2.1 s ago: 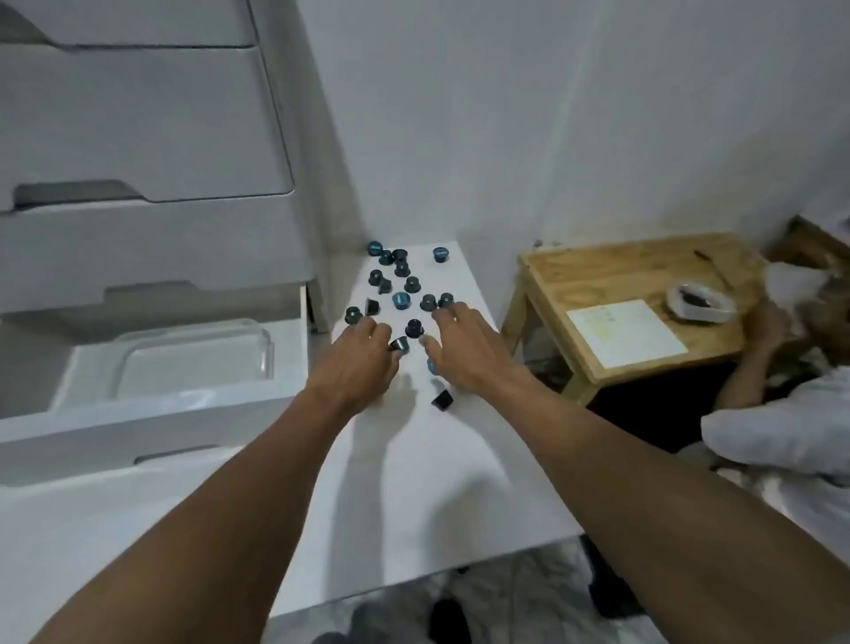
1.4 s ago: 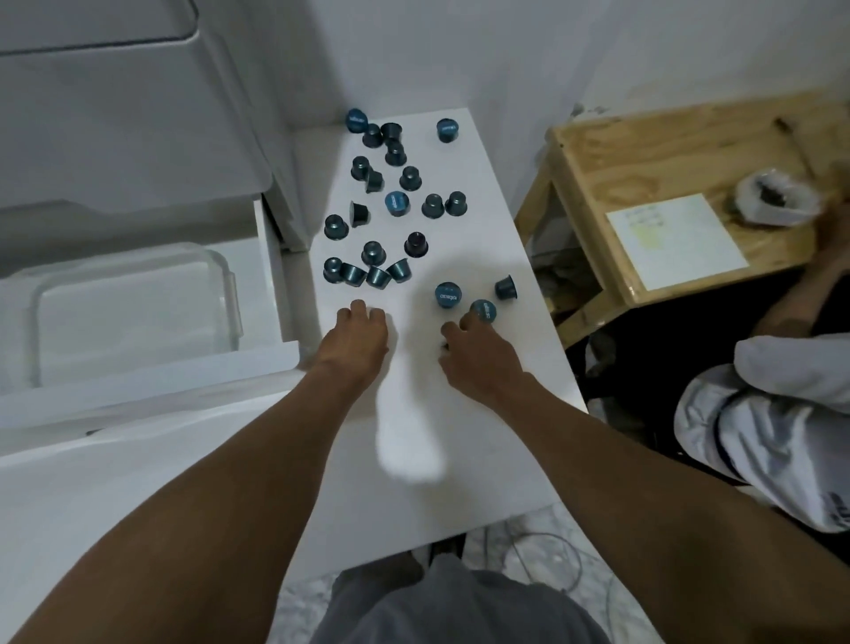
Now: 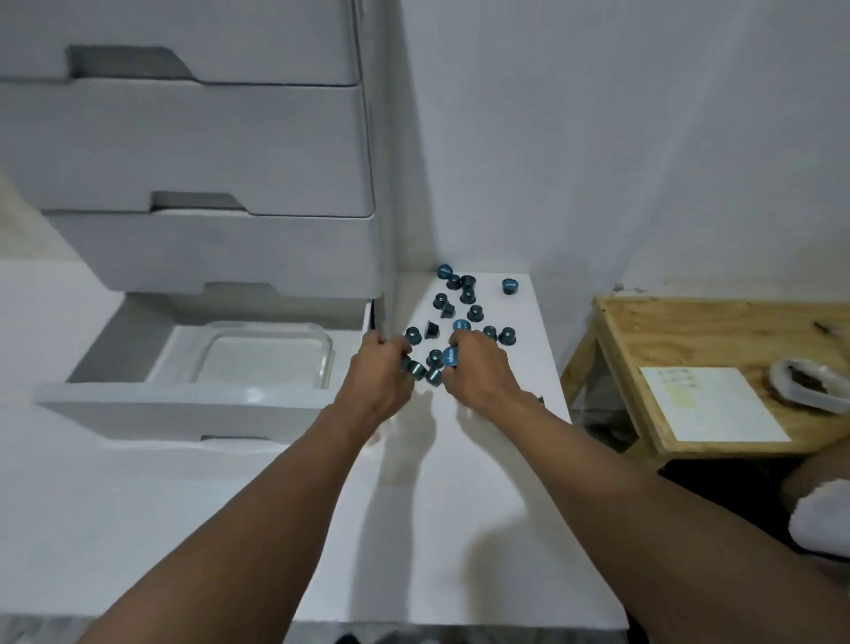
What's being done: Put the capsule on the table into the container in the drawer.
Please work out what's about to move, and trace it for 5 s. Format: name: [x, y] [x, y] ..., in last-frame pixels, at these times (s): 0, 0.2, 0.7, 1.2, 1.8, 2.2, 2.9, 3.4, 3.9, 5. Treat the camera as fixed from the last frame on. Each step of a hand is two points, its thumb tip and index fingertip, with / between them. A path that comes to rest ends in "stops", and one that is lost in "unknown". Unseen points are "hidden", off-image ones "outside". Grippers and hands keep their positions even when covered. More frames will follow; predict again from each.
blue coffee capsule: hidden [352, 331] [143, 330] [130, 311] [185, 358] [205, 382] [203, 395] [193, 400] [197, 392] [197, 392]
blue coffee capsule: [450, 356] [402, 332] [202, 322] [185, 308] [226, 357] [226, 377] [226, 390] [209, 396] [216, 392] [216, 392]
left hand: [401, 369]/[408, 351] [359, 332]/[358, 319] [164, 341]/[153, 308] [145, 316]/[141, 301] [178, 367]/[196, 351] [197, 387]/[211, 377] [199, 383]/[213, 382] [195, 390]/[202, 382] [175, 339]/[178, 327] [377, 420]/[378, 399]
right hand: [453, 368]/[455, 353] [409, 343]/[408, 333] [220, 331]/[223, 305] [197, 322]/[199, 309] [230, 371]/[229, 353] [226, 386]/[227, 375] [234, 388]/[234, 384] [216, 389]/[216, 389] [231, 352]/[246, 343] [464, 465]/[486, 441]

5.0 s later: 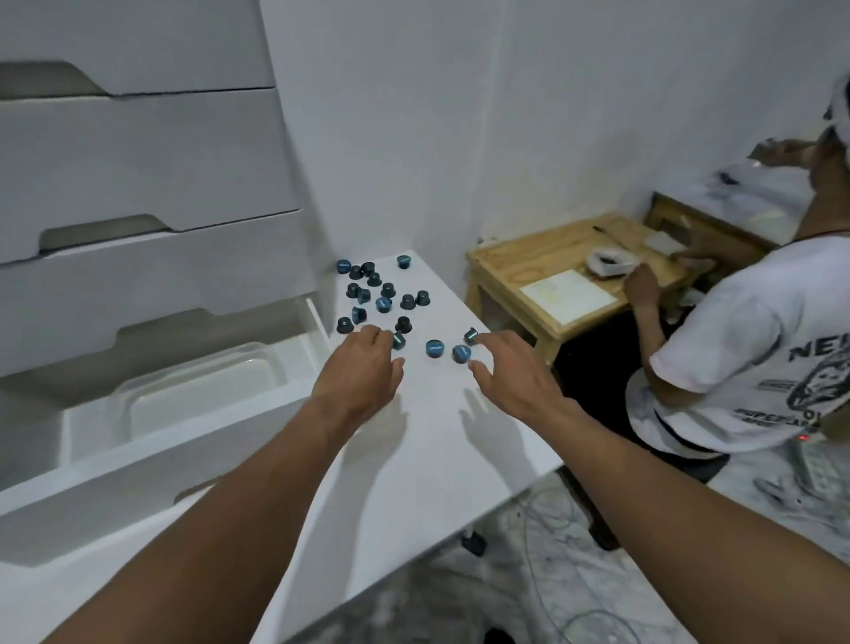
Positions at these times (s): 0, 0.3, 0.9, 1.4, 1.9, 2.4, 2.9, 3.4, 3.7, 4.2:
blue coffee capsule: [434, 348] [434, 348] [434, 348] [441, 345] [431, 318] [365, 354] [117, 442] [63, 417] [96, 376] [155, 396]
blue coffee capsule: [461, 353] [461, 353] [461, 353] [459, 353] [461, 319] [418, 325] [242, 389] [175, 376] [181, 356] [213, 390]
left hand: [397, 358]/[386, 346] [444, 357]/[431, 348] [430, 342]/[428, 341] [434, 346]/[435, 339] [430, 322]/[425, 310] [379, 368]/[360, 337] [142, 455]/[125, 425] [87, 430]/[78, 407] [112, 387]/[108, 370] [163, 406]/[164, 387]
right hand: [474, 362]/[477, 342] [507, 343]/[509, 322] [455, 348]/[454, 337] [455, 352]/[454, 344] [458, 328]/[456, 312] [417, 342]/[403, 320] [236, 413]/[240, 390] [174, 394]/[173, 371] [178, 372]/[175, 351] [210, 391]/[209, 388]

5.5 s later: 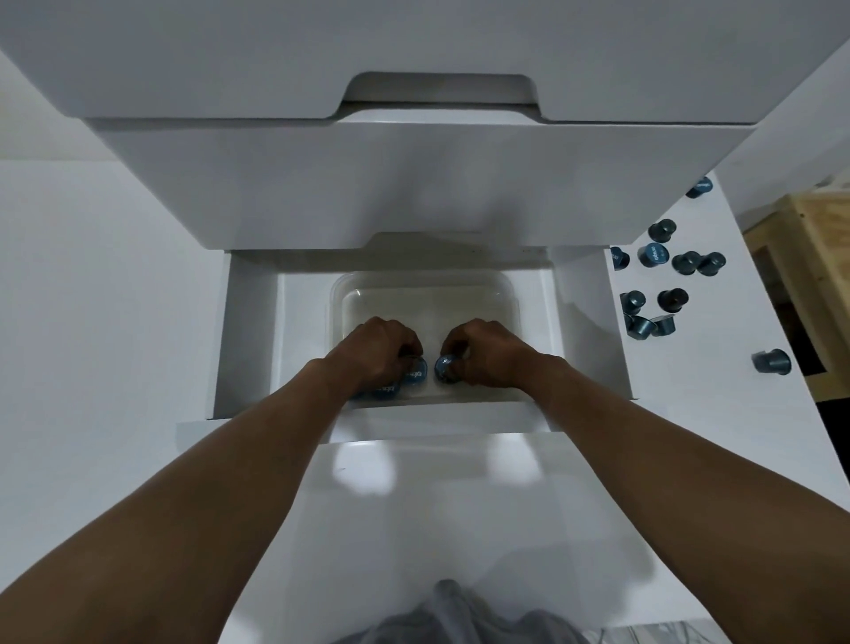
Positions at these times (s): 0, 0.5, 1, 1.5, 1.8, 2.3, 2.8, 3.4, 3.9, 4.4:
left hand: [414, 360]/[418, 350] [416, 373]/[419, 368] [404, 350]/[400, 325] [457, 373]/[436, 321] [556, 480]/[546, 427] [841, 509]/[808, 462] outside/[819, 393] [707, 317]/[701, 293] [684, 309]/[685, 301] [721, 328]/[707, 325]
right hand: [447, 368]/[445, 358] [442, 380]/[440, 373] [459, 352]/[453, 337] [539, 364]/[551, 316] [702, 503]/[718, 448] outside outside [769, 357]/[755, 338] [738, 333]/[742, 328] [743, 377]/[756, 348]

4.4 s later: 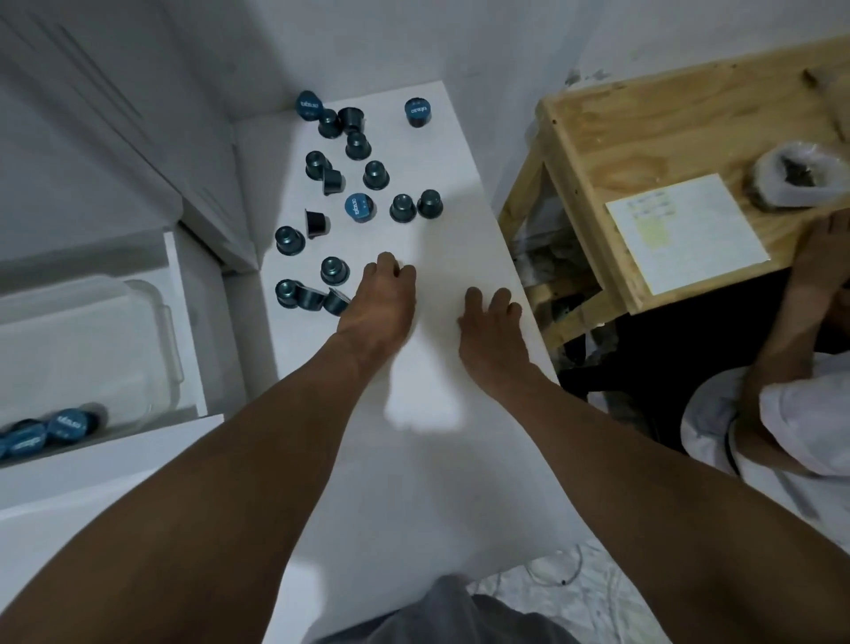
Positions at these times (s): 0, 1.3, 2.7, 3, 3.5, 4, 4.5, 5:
dark capsule with blue lid: hidden outside outside outside [15, 378] [66, 382] [77, 405] [74, 408]
dark capsule with white lid: hidden [157, 589] outside outside [71, 382] [88, 380] [93, 398] [102, 410]
left hand: [409, 284]/[408, 280] [29, 604]/outside outside outside [32, 390]/[42, 349] [82, 393]/[93, 354] [78, 394]/[102, 376] [70, 394]/[103, 381]
right hand: [464, 328]/[476, 292] [150, 572]/[136, 496] outside outside [95, 399]/[96, 357] [109, 395]/[109, 356] [112, 381]/[115, 373] [123, 388]/[117, 385]

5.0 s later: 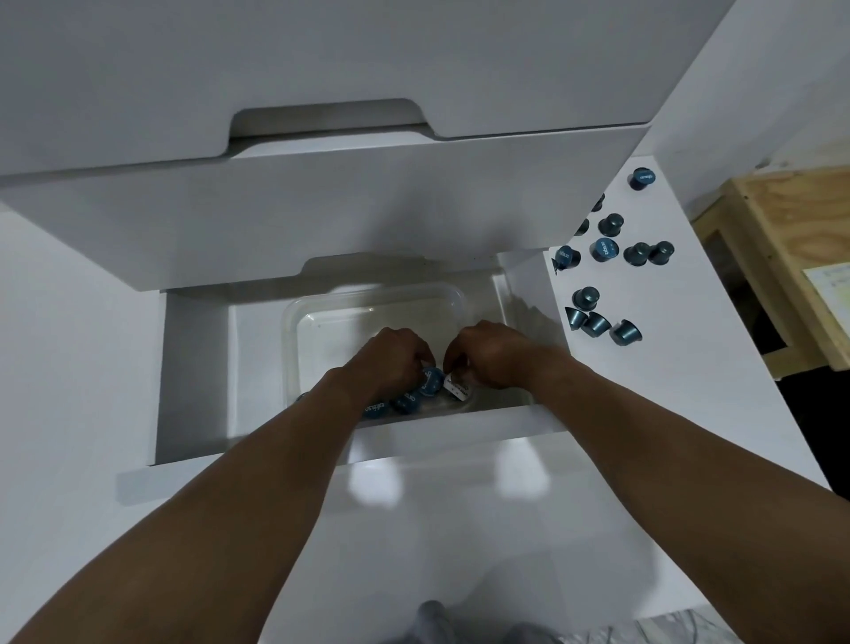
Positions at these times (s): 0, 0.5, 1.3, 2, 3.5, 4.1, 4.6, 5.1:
blue coffee capsule: [596, 324] [596, 324] [596, 324] [596, 324] [596, 324] hidden hidden [657, 321]
dark capsule with white lid: [626, 333] [626, 333] [626, 333] [626, 333] [626, 333] [626, 333] [626, 324] [693, 321]
left hand: [416, 370]/[429, 364] [420, 373]/[437, 368] [418, 381]/[430, 377] [364, 344]/[357, 328] [736, 425]/[710, 389] [625, 334]/[620, 319] [608, 323]/[600, 319] [677, 329]/[670, 314]
right hand: [460, 371]/[443, 369] [468, 372]/[449, 374] [473, 364]/[449, 371] [464, 345]/[463, 336] [790, 412]/[771, 375] [664, 341]/[644, 323] [637, 326]/[623, 307] [704, 332]/[690, 310]

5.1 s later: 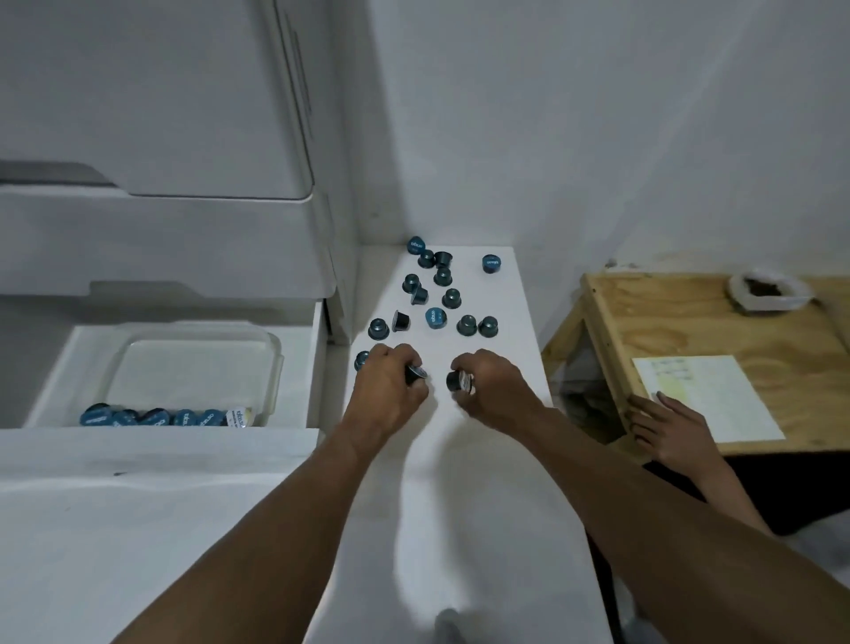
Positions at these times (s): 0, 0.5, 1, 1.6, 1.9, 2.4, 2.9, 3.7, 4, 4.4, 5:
blue coffee capsule: [414, 374] [324, 449] outside outside outside [50, 369] [106, 376] [108, 385] [105, 387] [83, 389] hidden
dark capsule with white lid: [460, 381] [417, 427] [99, 559] outside outside [123, 360] [145, 378] [138, 380] [122, 389] [120, 392] hidden
left hand: [419, 381]/[418, 369] [350, 467]/[333, 433] outside outside outside [46, 383]/[65, 352] [97, 384]/[108, 371] [104, 384]/[121, 371] [101, 385]/[113, 378] [74, 376]/[92, 354] [13, 412]/[28, 379]
right hand: [456, 390]/[454, 370] [396, 454]/[404, 402] [85, 592]/[74, 509] outside outside [119, 373]/[120, 346] [140, 389]/[151, 361] [136, 382]/[149, 365] [120, 392]/[136, 376] [128, 379]/[144, 359] [147, 413]/[174, 381]

